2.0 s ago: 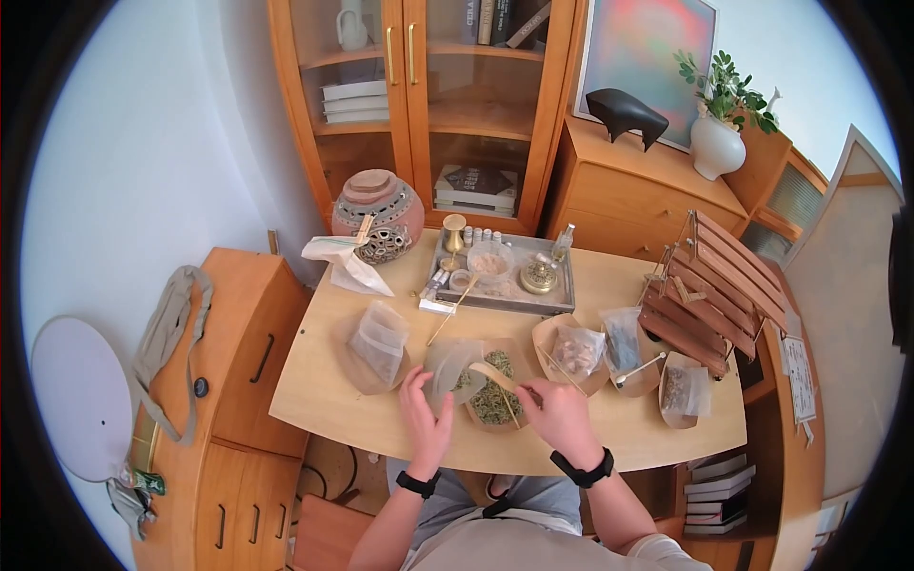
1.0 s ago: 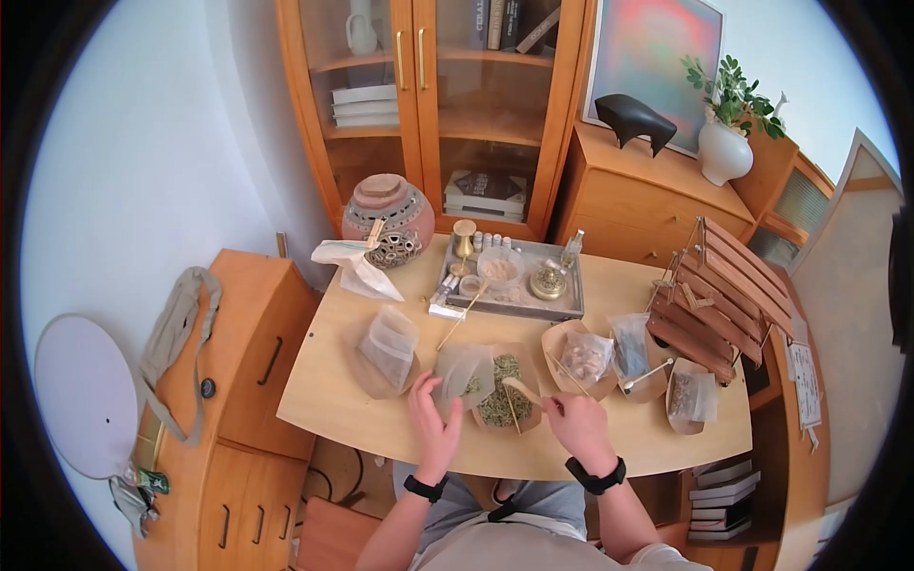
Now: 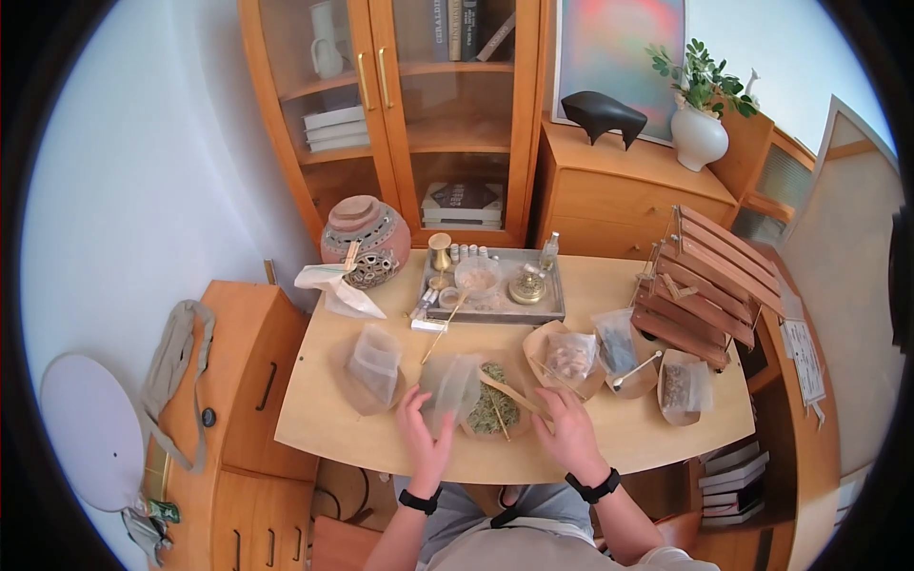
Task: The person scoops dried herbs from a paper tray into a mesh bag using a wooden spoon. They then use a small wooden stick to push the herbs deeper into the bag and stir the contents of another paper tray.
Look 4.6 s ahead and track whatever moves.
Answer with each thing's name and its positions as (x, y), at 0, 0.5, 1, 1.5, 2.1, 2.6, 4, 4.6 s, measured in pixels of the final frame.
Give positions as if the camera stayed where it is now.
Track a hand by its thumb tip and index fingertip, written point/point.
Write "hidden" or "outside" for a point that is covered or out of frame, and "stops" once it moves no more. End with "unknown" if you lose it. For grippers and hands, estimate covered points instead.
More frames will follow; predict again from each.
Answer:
left hand: (451, 417)/(427, 397) (434, 442)/(422, 418) (443, 442)/(424, 416) (445, 443)/(429, 420) (436, 446)/(419, 422) (437, 441)/(414, 415) (442, 447)/(428, 423) (445, 447)/(430, 422)
right hand: (538, 415)/(542, 390) (600, 439)/(600, 425) (606, 440)/(608, 427) (607, 441)/(606, 427) (607, 443)/(606, 428) (605, 446)/(606, 430) (603, 439)/(601, 430) (601, 438)/(599, 439)

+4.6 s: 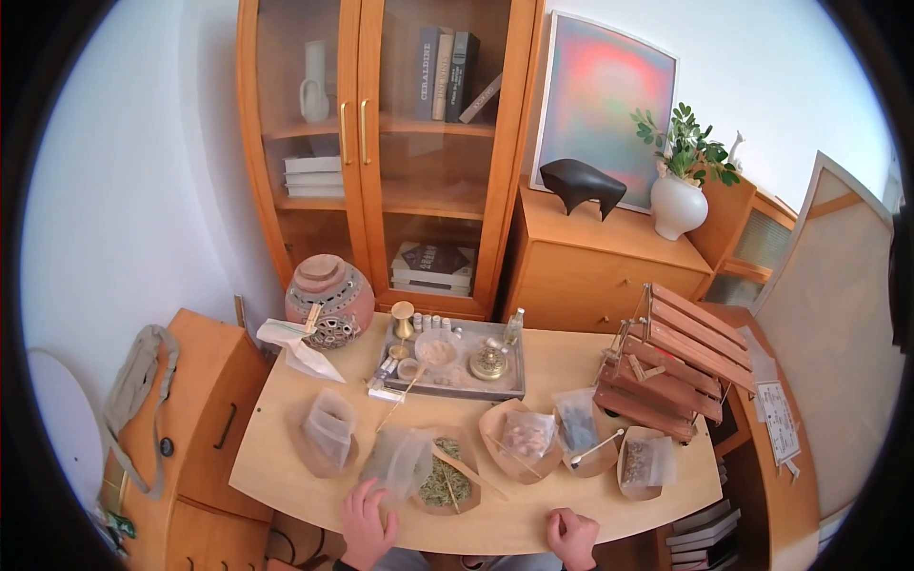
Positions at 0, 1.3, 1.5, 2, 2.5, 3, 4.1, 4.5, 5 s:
left hand: (396, 515)/(382, 490) (393, 515)/(384, 493) (391, 513)/(382, 489) (419, 456)/(461, 440) (419, 463)/(467, 440) (445, 452)/(487, 420) (397, 492)/(370, 464) (403, 489)/(373, 461) (390, 483)/(366, 460)
right hand: (556, 515)/(553, 515) (552, 515)/(553, 518) (550, 516)/(551, 516) (451, 526)/(444, 484) (458, 492)/(453, 452) (441, 511)/(440, 458) (495, 495)/(493, 482) (492, 494)/(489, 480) (489, 492)/(484, 478)

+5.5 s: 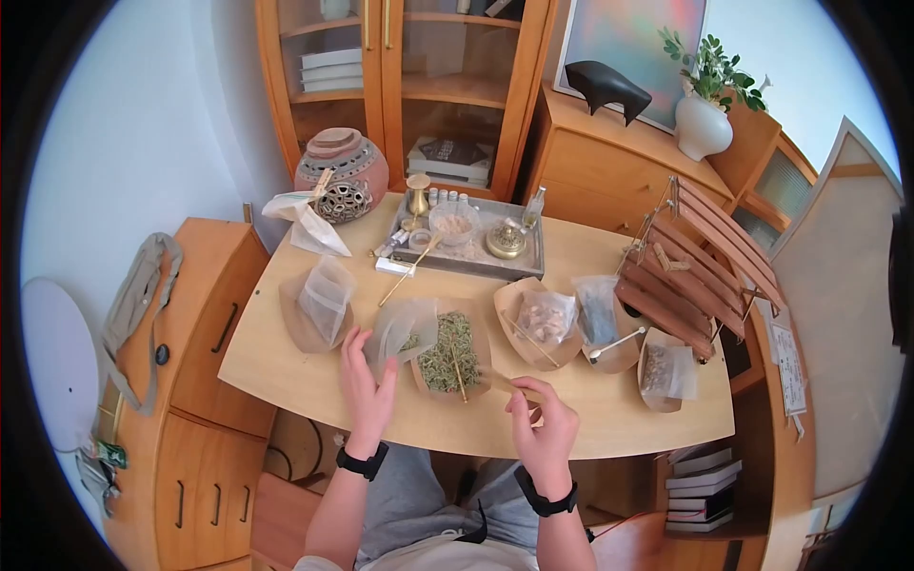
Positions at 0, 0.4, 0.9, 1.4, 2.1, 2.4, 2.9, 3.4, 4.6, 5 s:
wooden tongs: (508, 385) (500, 355) (501, 351) (508, 353) (503, 349) (507, 348) (491, 331) (488, 339) (502, 373) (497, 356)
right hand: (515, 390)/(515, 381) (508, 365)/(506, 357) (520, 352)/(516, 345) (514, 357)/(518, 350) (523, 343)/(521, 344) (527, 342)/(526, 343) (512, 331)/(510, 329) (503, 337)/(505, 336) (513, 382)/(512, 366) (508, 363)/(507, 352)

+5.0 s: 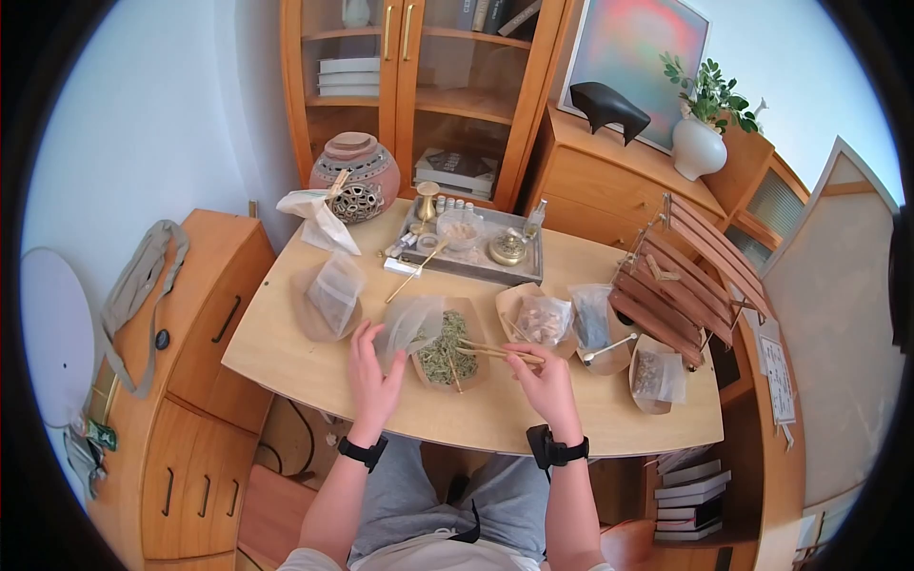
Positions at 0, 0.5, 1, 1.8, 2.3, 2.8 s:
wooden tongs: (497, 353) (505, 346) (498, 332) (496, 339) (493, 326) (500, 344)
right hand: (508, 358)/(507, 349) (516, 348)/(515, 340) (520, 336)/(514, 330) (516, 332)/(509, 334) (520, 327)/(510, 324) (518, 346)/(512, 339)

